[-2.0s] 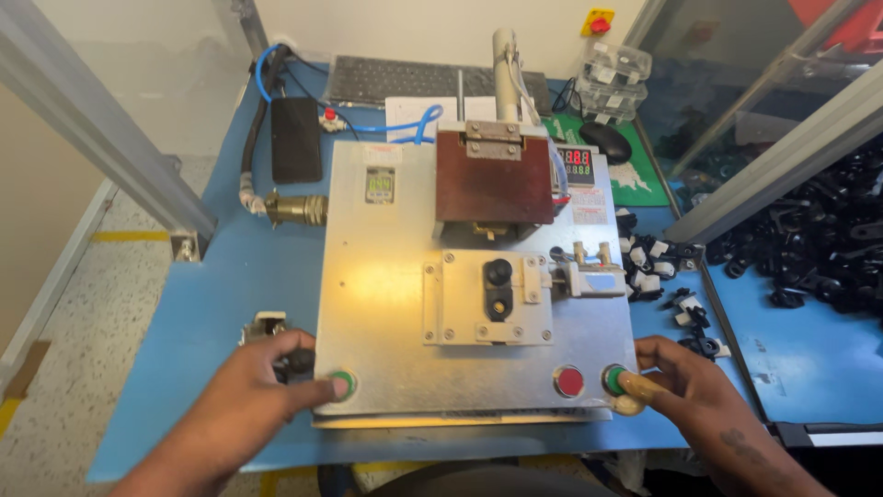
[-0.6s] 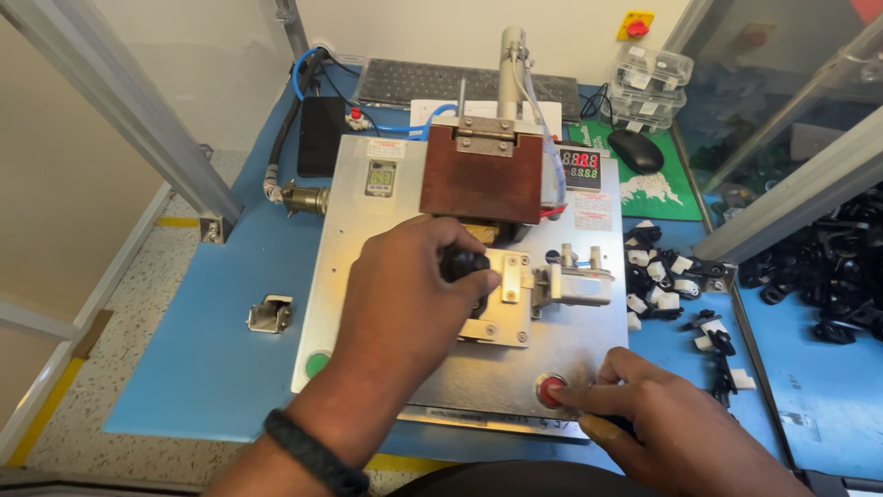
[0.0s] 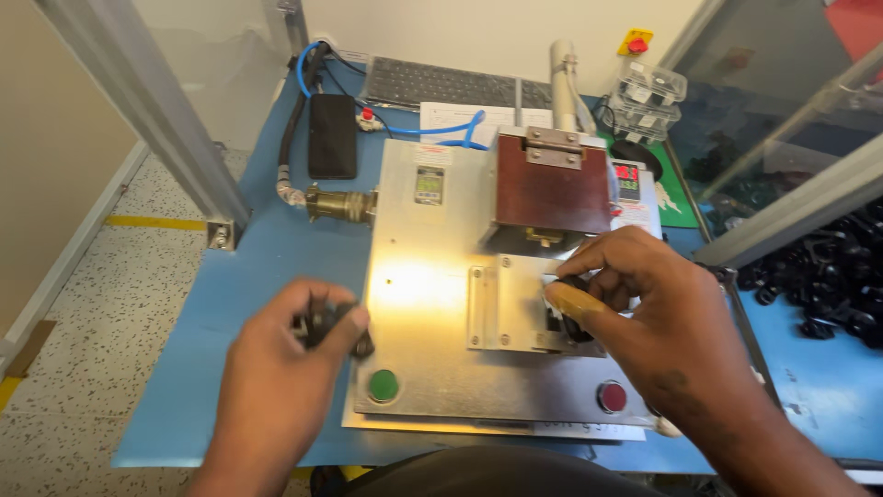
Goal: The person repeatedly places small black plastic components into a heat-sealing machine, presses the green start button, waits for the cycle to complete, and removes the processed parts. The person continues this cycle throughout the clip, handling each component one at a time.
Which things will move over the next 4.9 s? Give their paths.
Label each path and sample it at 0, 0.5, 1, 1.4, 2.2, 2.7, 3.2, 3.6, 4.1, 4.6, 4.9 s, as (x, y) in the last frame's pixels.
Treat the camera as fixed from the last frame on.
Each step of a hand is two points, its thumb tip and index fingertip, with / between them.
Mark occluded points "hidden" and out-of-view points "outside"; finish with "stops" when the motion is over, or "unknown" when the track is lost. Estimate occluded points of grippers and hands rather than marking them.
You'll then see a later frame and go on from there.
black plastic component: (331, 326) (346, 369) (332, 367) (321, 362) (319, 364) outside hidden hidden hidden hidden hidden
black plastic component: (568, 312) (565, 292) (558, 295) (547, 295) (545, 304) (559, 291) (577, 294) (590, 287) (556, 307) stops
left hand: (364, 317)/(355, 312) (386, 385)/(363, 361) (390, 383)/(360, 360) (398, 386)/(362, 357) (402, 383)/(367, 363) outside outside outside (360, 383)/(354, 362) (401, 383)/(385, 369) (397, 379)/(379, 374)
right hand: (564, 301)/(576, 284) (533, 284)/(549, 272) (536, 286)/(549, 273) (555, 301)/(569, 267) (652, 400)/(666, 393) (564, 316)/(573, 268) (583, 306)/(586, 287) (593, 296)/(595, 290) (550, 320)/(554, 287) (672, 397)/(685, 384) (656, 393)/(661, 393)

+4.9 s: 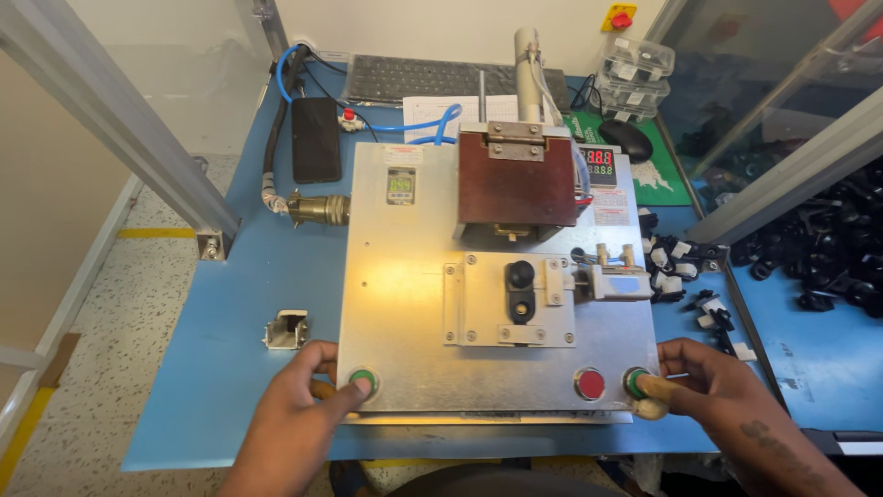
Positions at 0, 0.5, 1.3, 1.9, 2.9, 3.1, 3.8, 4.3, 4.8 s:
black plastic component: (520, 291) (520, 291) (532, 283) (292, 323) (342, 364) (334, 367) stops
black plastic component: hidden hidden (788, 390) (731, 393) (535, 286) stops
left hand: (373, 373)/(358, 369) (449, 338)/(411, 298) (584, 272)/(566, 255) (312, 303)/(289, 300) (378, 386)/(371, 367) (378, 386)/(368, 367) (381, 383)/(368, 371) (387, 376)/(369, 372) (391, 372)/(373, 371)
right hand: (641, 374)/(649, 373) (643, 409)/(639, 367) (622, 420)/(609, 388) (738, 389)/(739, 395) (520, 279)/(515, 248) (515, 280)/(524, 258) (545, 309)/(543, 257) (657, 377)/(680, 354) (650, 383)/(669, 364)

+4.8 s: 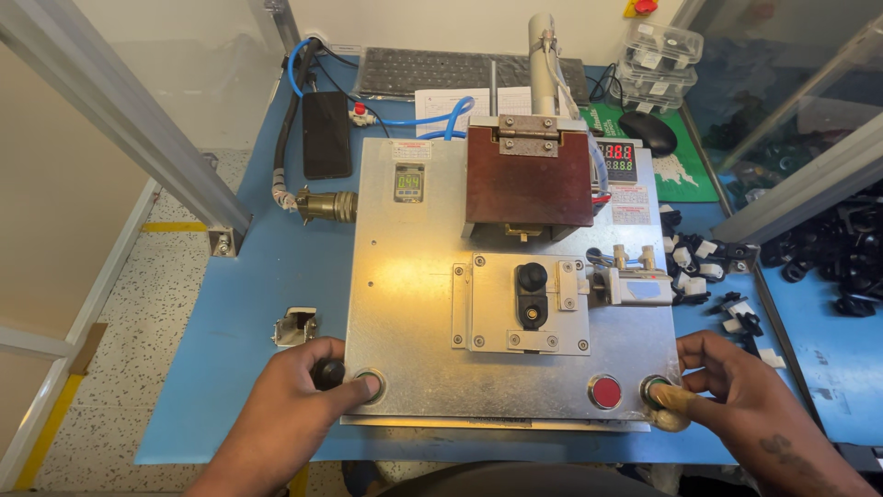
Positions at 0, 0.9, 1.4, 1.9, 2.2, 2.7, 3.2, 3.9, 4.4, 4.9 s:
black plastic component: (327, 374) (329, 372) (325, 370) (326, 364) (323, 363) (330, 358) (316, 367) (317, 331) (325, 351) (324, 367)
black plastic component: (531, 294) (531, 294) (531, 294) (531, 294) (531, 294) (531, 294) (533, 292) (538, 299) (533, 299) (549, 292)
left hand: (383, 376)/(366, 374) (382, 378)/(370, 369) (382, 381)/(370, 374) (375, 389)/(372, 364) (374, 385)/(375, 361) (372, 387)/(367, 343) (346, 344)/(350, 356) (339, 320)/(346, 321) (348, 355)/(360, 349) (372, 381)/(370, 360)
right hand: (655, 389)/(675, 369) (656, 387)/(667, 371) (655, 386)/(661, 378) (645, 379)/(648, 375) (642, 378)/(646, 370) (639, 367)/(680, 295) (515, 325)/(532, 277) (522, 299)/(521, 275) (514, 280)/(521, 285) (657, 346)/(688, 316)

